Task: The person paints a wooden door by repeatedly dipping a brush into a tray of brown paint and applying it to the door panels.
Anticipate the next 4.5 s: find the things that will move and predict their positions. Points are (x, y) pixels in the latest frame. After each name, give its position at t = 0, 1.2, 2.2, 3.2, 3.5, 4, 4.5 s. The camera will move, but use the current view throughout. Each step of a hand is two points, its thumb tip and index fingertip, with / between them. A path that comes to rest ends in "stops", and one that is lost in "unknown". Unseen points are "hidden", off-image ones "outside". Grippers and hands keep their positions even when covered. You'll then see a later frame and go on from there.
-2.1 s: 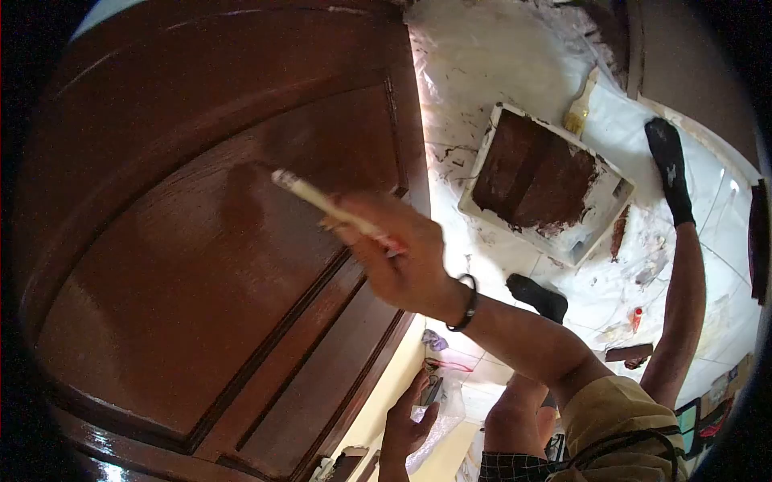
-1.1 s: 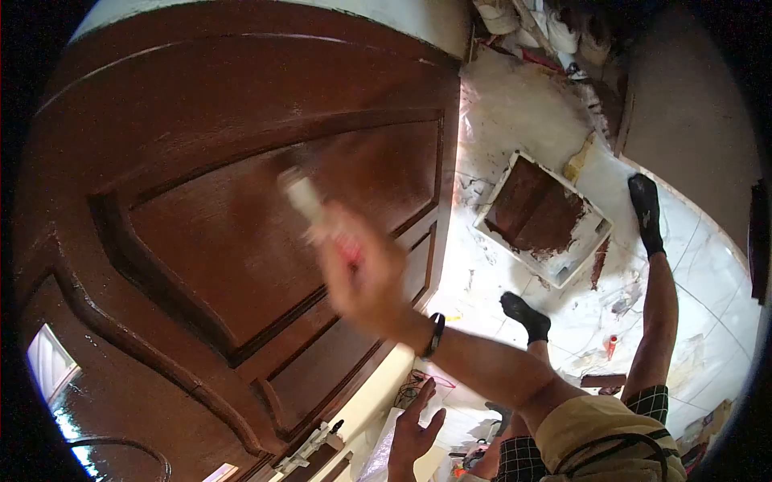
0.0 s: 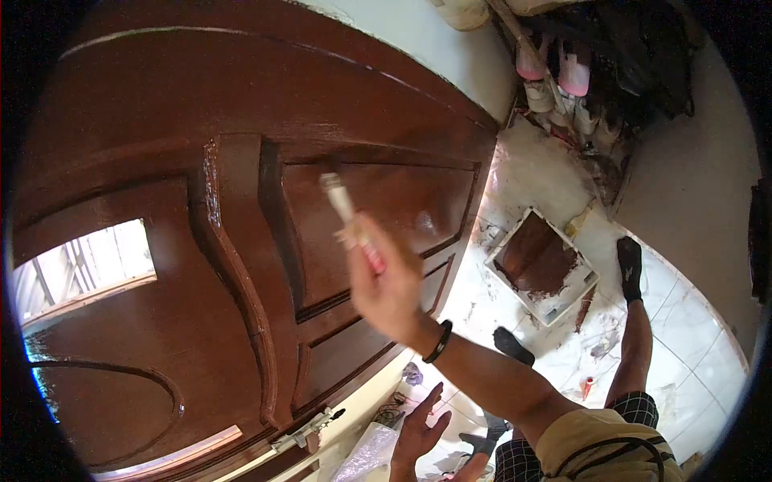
paintbrush with red-tipped cream handle: (345, 212) (464, 182) (385, 172) (463, 185) (429, 177) (462, 180) (493, 182)
left hand: (451, 414)/(438, 385) (430, 421)/(424, 395) (494, 376)/(483, 353) (488, 336)/(472, 317) (498, 340)/(481, 321) (499, 336)/(483, 317) (510, 328)/(495, 306)
right hand: (351, 248)/(363, 209) (469, 191)/(462, 182) (420, 196)/(391, 182) (485, 194)/(467, 187) (455, 186)/(433, 188) (483, 191)/(465, 186) (506, 194)/(497, 183)

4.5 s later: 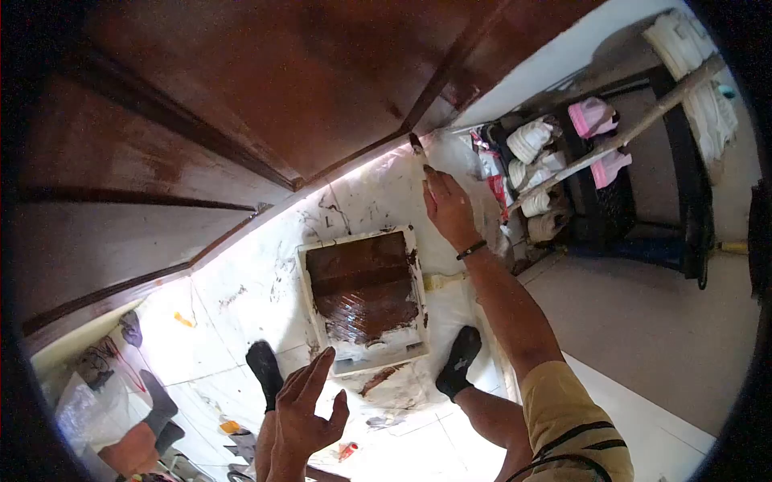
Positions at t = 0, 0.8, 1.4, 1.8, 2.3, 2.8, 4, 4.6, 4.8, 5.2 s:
paintbrush with red-tipped cream handle: (423, 161) (304, 206) (303, 191) (415, 259) (374, 289) (346, 223) (301, 187) (215, 191) (153, 243) (45, 200)
left hand: (336, 395)/(328, 349) (351, 377)/(348, 336) (314, 404)/(301, 366) (304, 432)/(288, 393) (321, 443)/(304, 407) (289, 457)/(270, 416) (275, 470)/(252, 426) outside/(242, 444) outside/(241, 452) outside/(232, 455)
right hand: (424, 189)/(429, 167) (309, 223)/(313, 206) (311, 201)/(310, 186) (422, 268)/(417, 255) (374, 304)/(370, 288) (371, 237)/(357, 225) (311, 209)/(311, 192) (230, 234)/(241, 192) (221, 326)/(211, 237) (124, 318)/(150, 171)

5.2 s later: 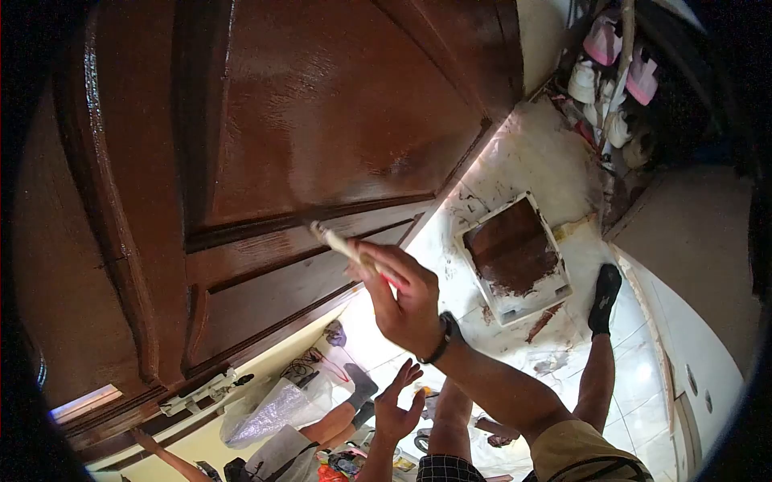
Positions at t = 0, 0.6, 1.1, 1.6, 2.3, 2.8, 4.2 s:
paintbrush with red-tipped cream handle: (347, 251) (400, 265) (512, 237) (501, 246) (401, 230) (401, 229) (247, 294)
left hand: (422, 391)/(408, 359) (424, 390)/(406, 358) (428, 386)/(417, 356) (424, 386)/(413, 358) (398, 395)/(384, 361) (389, 399)/(374, 366) (372, 416)/(352, 383)
right hand: (373, 262)/(370, 238) (425, 296)/(418, 271) (512, 251)/(509, 237) (499, 263)/(497, 250) (416, 238)/(410, 225) (413, 239)/(409, 226) (270, 339)/(257, 296)

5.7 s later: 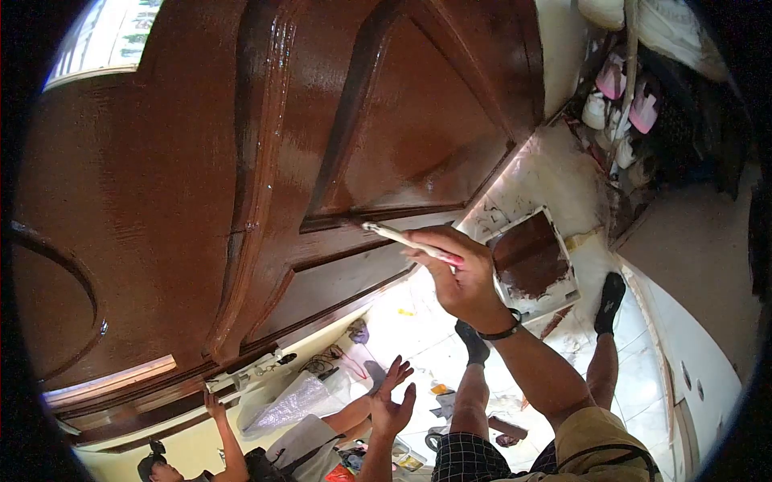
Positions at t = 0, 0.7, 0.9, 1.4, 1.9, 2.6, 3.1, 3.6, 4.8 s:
paintbrush with red-tipped cream handle: (404, 240) (559, 259) (532, 245) (539, 259) (430, 235) (382, 232) (364, 245) (426, 152) (406, 231)
left hand: (411, 385)/(397, 357) (431, 379)/(422, 352) (443, 378)/(434, 351) (435, 381)/(425, 353) (413, 392)/(399, 361) (408, 388)/(396, 357) stops
right hand: (423, 253)/(413, 234) (559, 259)/(559, 252) (533, 255)/(531, 246) (542, 262)/(542, 255) (453, 256)/(453, 234) (390, 242)/(394, 225) (370, 276)/(378, 256) (422, 193)/(441, 169) (411, 256)/(419, 240)

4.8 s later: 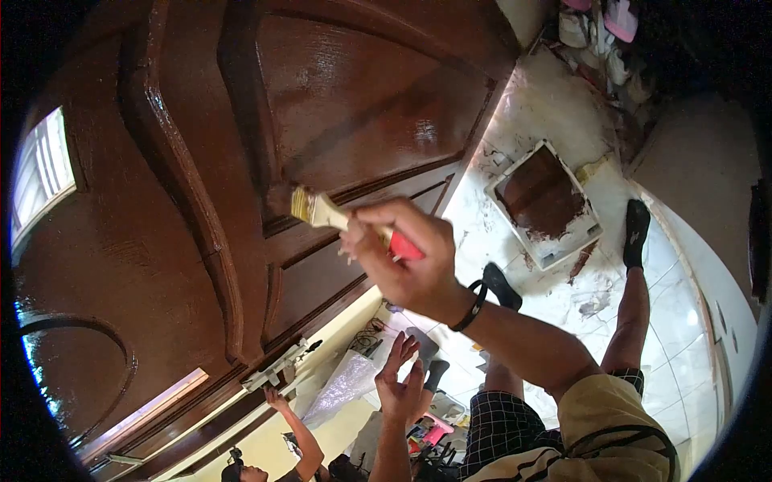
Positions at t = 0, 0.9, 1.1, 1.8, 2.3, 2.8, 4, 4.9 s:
paintbrush with red-tipped cream handle: (339, 219) (305, 124) (304, 53) (278, 108) (328, 11) (517, 197) (554, 182) (531, 154)
left hand: (418, 364)/(400, 333) (412, 362)/(397, 331) (415, 362)/(400, 332) (413, 362)/(396, 333) (413, 365)/(394, 336) (437, 343)/(422, 312) (468, 321)/(457, 295) (438, 341)/(421, 308)
right hand: (351, 242)/(354, 224) (314, 130)/(315, 118) (307, 88)/(317, 59) (295, 165)/(285, 141) (334, 23)/(342, 10) (521, 206)/(523, 193) (553, 184)/(554, 175) (567, 164)/(553, 154)

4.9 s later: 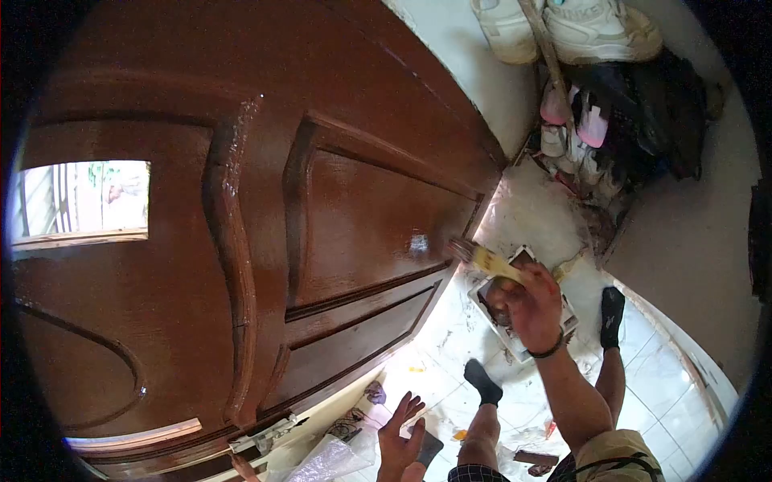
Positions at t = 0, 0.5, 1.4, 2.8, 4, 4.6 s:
paintbrush with red-tipped cream handle: (503, 270) (355, 203) (337, 252) (432, 139) (370, 233) (369, 191)
left hand: (422, 420)/(408, 392) (404, 428)/(389, 401) (406, 427)/(390, 400) (414, 415)/(413, 400) (412, 433)/(395, 405) (404, 438)/(387, 412)
right hand: (530, 276)/(520, 269) (356, 222)/(364, 202) (339, 269)/(354, 269) (460, 145)/(442, 134) (368, 249)/(376, 230) (378, 202)/(373, 190)

